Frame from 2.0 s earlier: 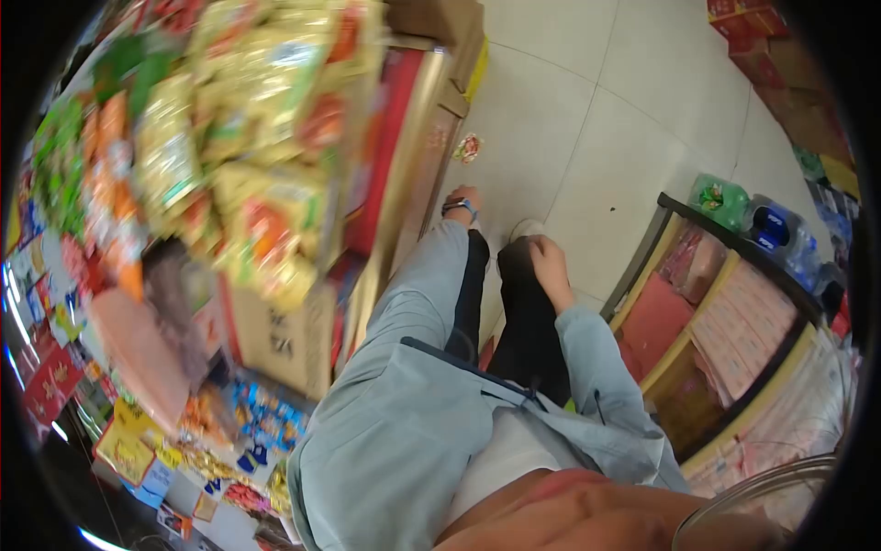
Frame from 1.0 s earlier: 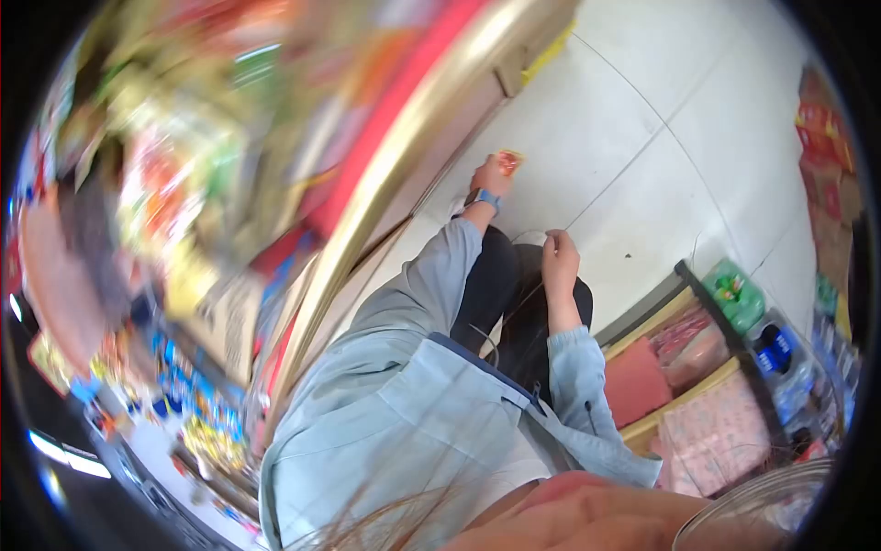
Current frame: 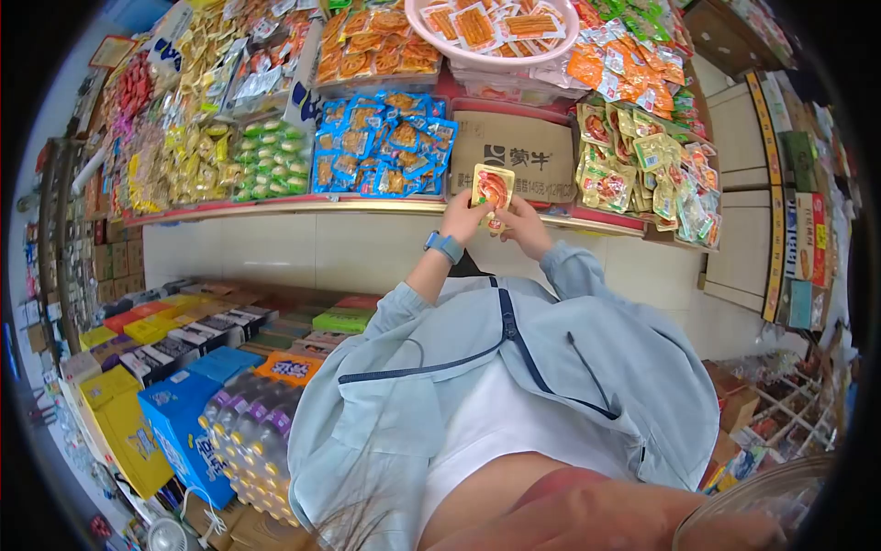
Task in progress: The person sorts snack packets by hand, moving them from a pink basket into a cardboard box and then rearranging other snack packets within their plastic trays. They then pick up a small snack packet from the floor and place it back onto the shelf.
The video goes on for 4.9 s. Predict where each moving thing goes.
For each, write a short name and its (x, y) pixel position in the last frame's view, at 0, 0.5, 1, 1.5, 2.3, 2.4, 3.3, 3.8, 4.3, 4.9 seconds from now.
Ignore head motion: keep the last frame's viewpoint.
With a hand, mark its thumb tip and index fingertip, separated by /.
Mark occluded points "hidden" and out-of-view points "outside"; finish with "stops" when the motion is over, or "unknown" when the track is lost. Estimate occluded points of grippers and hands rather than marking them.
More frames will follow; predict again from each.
yellow snack packet with red picture: (491, 187) (636, 189) (608, 187) (619, 196) (611, 182) (614, 181) (613, 192) (611, 192) stops
left hand: (490, 205)/(489, 196) (518, 160)/(520, 164) (560, 179)/(558, 180) (586, 186)/(573, 192) (582, 176)/(569, 189) (585, 174)/(568, 188) (595, 179)/(578, 194) (586, 183)/(576, 187) (515, 185)/(513, 186) (504, 179)/(503, 179)
right hand: (498, 211)/(494, 200) (639, 188)/(639, 186) (621, 177)/(611, 178) (624, 203)/(616, 205) (610, 184)/(600, 185) (612, 182)/(603, 183) (617, 194)/(604, 197) (602, 200)/(597, 201) (562, 209)/(558, 207) (556, 199)/(555, 197)

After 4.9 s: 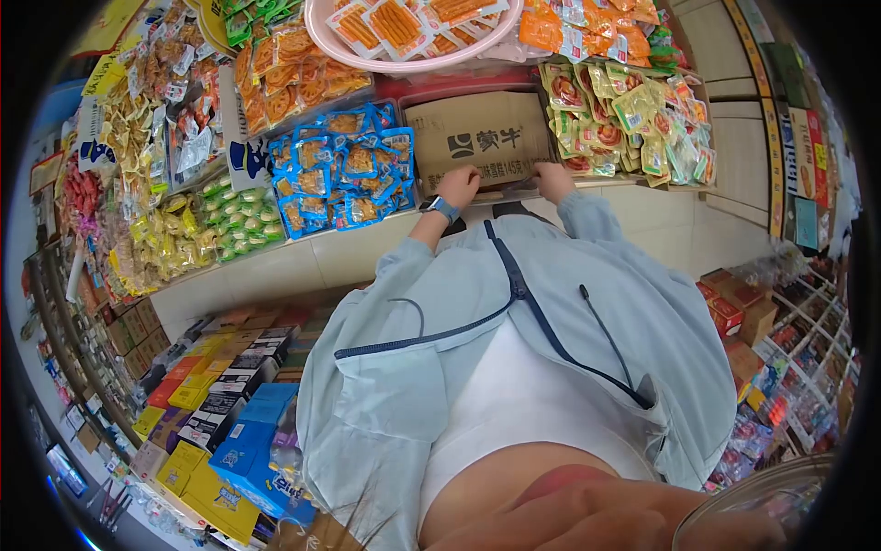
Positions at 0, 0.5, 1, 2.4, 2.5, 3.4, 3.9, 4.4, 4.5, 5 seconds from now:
blue snack packet: hidden hidden (486, 145) hidden hidden (458, 159) (417, 132) (417, 123) stops
left hand: (476, 174)/(476, 172) (415, 72)/(420, 64) (478, 161)/(469, 128) (422, 38)/outside (419, 41)/outside (341, 203)/(312, 198) (298, 238)/(321, 214) (306, 238)/(322, 230) (309, 235)/(321, 238) (380, 159)/(358, 145)
right hand: (536, 177)/(535, 174) (535, 173)/(532, 168) (489, 145)/(489, 146) (498, 163)/(496, 157) (498, 166)/(496, 159) (463, 160)/(463, 158) (434, 127)/(429, 126) (433, 115)/(442, 114) (438, 120)/(447, 115) (479, 167)/(477, 162)

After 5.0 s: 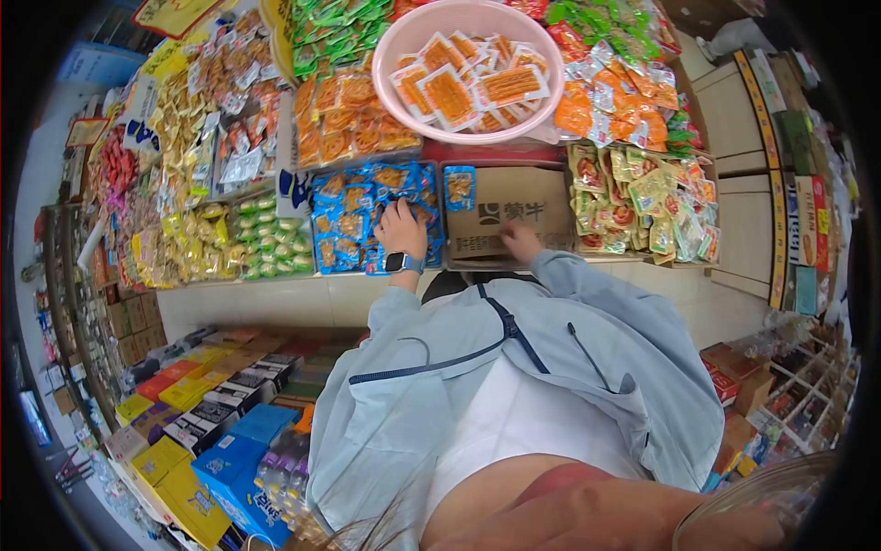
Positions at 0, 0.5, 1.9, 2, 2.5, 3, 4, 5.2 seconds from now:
blue snack packet: hidden (415, 207) hidden hidden (458, 231) stops
blue snack packet: hidden hidden (428, 206) (433, 209) (458, 201) (485, 189) stops
blue snack packet: hidden hidden hidden hidden hidden (401, 228) (493, 226) (485, 230)
left hand: (418, 216)/(400, 199) (421, 217)/(412, 207) (425, 233)/(428, 208) (426, 234)/(429, 209) (429, 243)/(426, 213) (416, 252)/(411, 224) (415, 260)/(409, 235) (442, 262)/(444, 245)
right hand: (503, 235)/(501, 231) (451, 226)/(448, 224) (432, 215)/(440, 200) (434, 217)/(442, 202) (465, 207)/(475, 200) (497, 196)/(504, 189) (491, 225)/(503, 219) (522, 231)/(534, 220)

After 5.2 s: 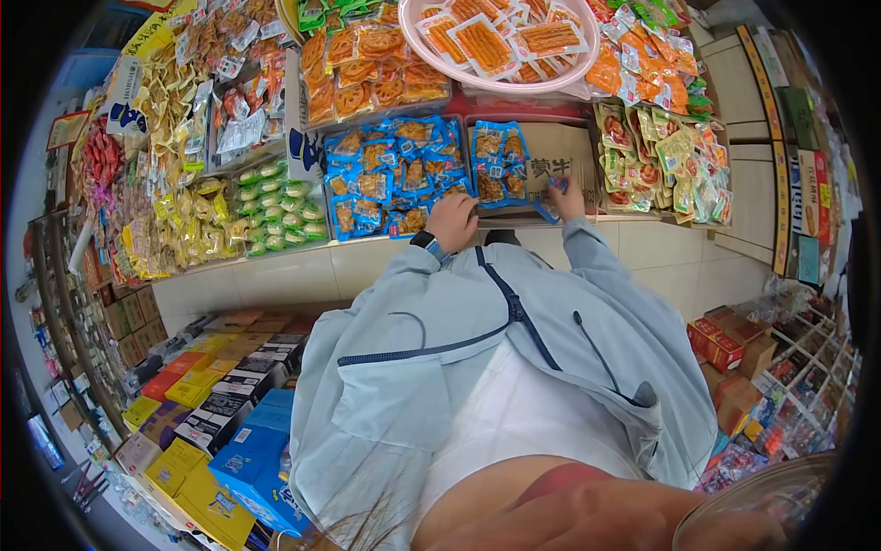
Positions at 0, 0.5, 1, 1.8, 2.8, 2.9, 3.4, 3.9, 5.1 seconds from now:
blue snack packet: (552, 197) (538, 181) (531, 187) (529, 196) stops
blue snack packet: hidden hidden (443, 201) (546, 168) (534, 149) stops
blue snack packet: hidden hidden hidden hidden (443, 208) (464, 196) (568, 174) (554, 191) (551, 196)
left hand: (475, 219)/(477, 202) (454, 215)/(453, 191) (453, 217)/(446, 187) (473, 208)/(472, 185) (447, 223)/(431, 197) (463, 217)/(449, 188) (431, 220)/(418, 198) (422, 221)/(412, 200) (378, 221)/(345, 203)
right hand: (549, 188)/(560, 177) (535, 188)/(545, 165) (532, 191)/(542, 169) (543, 174)/(548, 169) (452, 219)/(448, 193) (461, 205)/(465, 176) (570, 179)/(572, 166) (553, 187)/(556, 172) (444, 205)/(441, 192)

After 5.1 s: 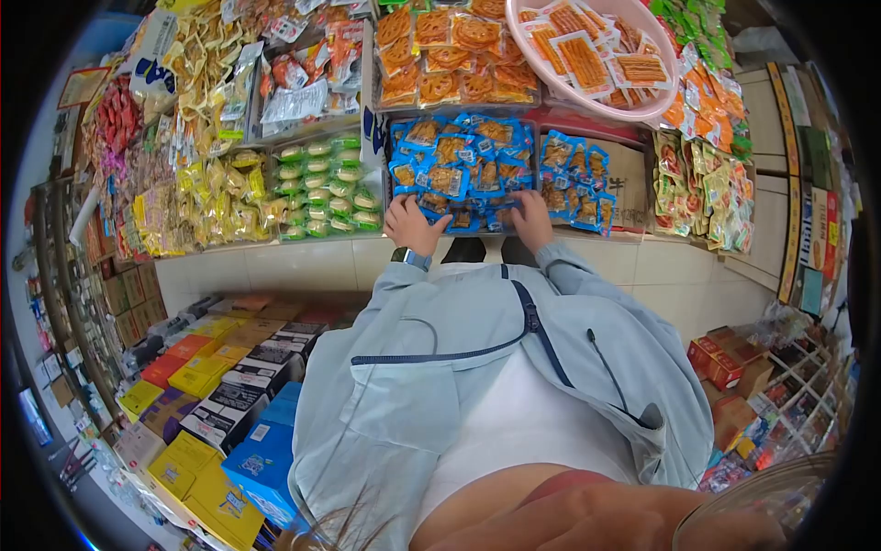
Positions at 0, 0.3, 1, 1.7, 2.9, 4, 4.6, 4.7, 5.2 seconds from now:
blue snack packet: (504, 211) (526, 209) (591, 195) (612, 170) stops
blue snack packet: hidden hidden hidden (461, 178) (617, 207) (636, 218) stops
blue snack packet: hidden hidden hidden hidden hidden (581, 206) (636, 182) stops
left hand: (446, 218)/(411, 195) (463, 196)/(420, 170) (557, 230)/(563, 187) (475, 195)/(456, 165) (560, 233)/(571, 208) (557, 226)/(568, 212) (504, 192)/(503, 164) (508, 172)/(501, 144) (504, 148)/(497, 121)
right hand: (514, 210)/(512, 196) (531, 214)/(528, 203) (583, 207)/(588, 190) (608, 176)/(613, 171) (611, 209)/(626, 195) (576, 212)/(579, 193) (631, 202)/(633, 175) (621, 209)/(622, 183) (615, 228)/(621, 208)

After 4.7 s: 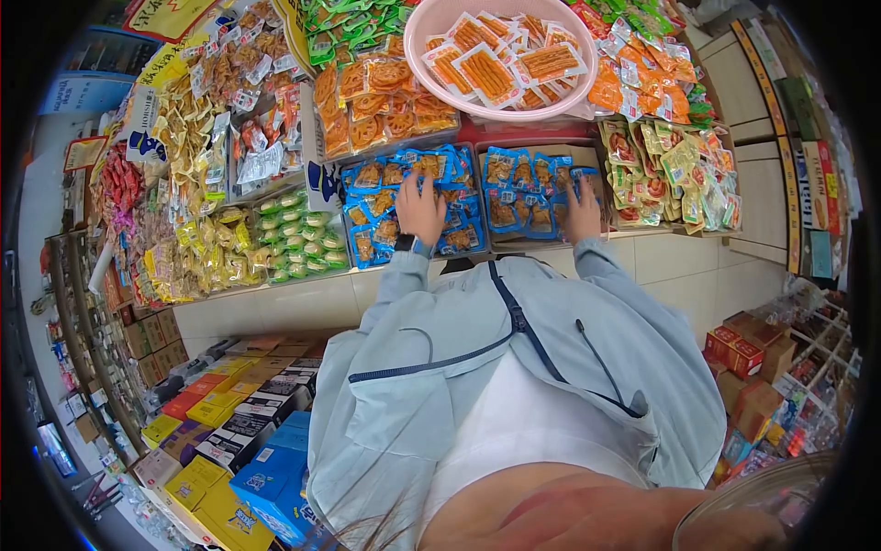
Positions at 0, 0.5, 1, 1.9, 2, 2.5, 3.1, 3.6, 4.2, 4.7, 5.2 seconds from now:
blue snack packet: (425, 169) (426, 164) (506, 223) (508, 231) stops
blue snack packet: hidden hidden hidden (475, 170) (523, 203) (547, 220) (542, 223) stops
blue snack packet: hidden hidden hidden hidden hidden hidden (427, 196) (533, 220) (577, 214) (578, 215) (583, 218)
blue snack packet: hidden hidden hidden hidden hidden hidden hidden hidden (393, 175) (389, 173) (486, 197)
left hand: (441, 198)/(428, 173) (438, 175)/(424, 151) (501, 233)/(514, 213) (486, 179)/(473, 173) (518, 199)/(504, 191) (459, 210)/(452, 186) (446, 212)/(443, 188) (511, 231)/(513, 205) (443, 223)/(436, 200) (402, 187)/(397, 166) (485, 202)/(477, 193)
right hand: (576, 210)/(572, 183) (573, 231)/(574, 210) (567, 236)/(564, 214) (553, 229)/(553, 205) (534, 226)/(539, 202) (543, 228)/(552, 202) (538, 230)/(542, 207) (544, 226)/(546, 208) (568, 228)/(579, 201) (567, 226)/(580, 201) (532, 229)/(544, 196)

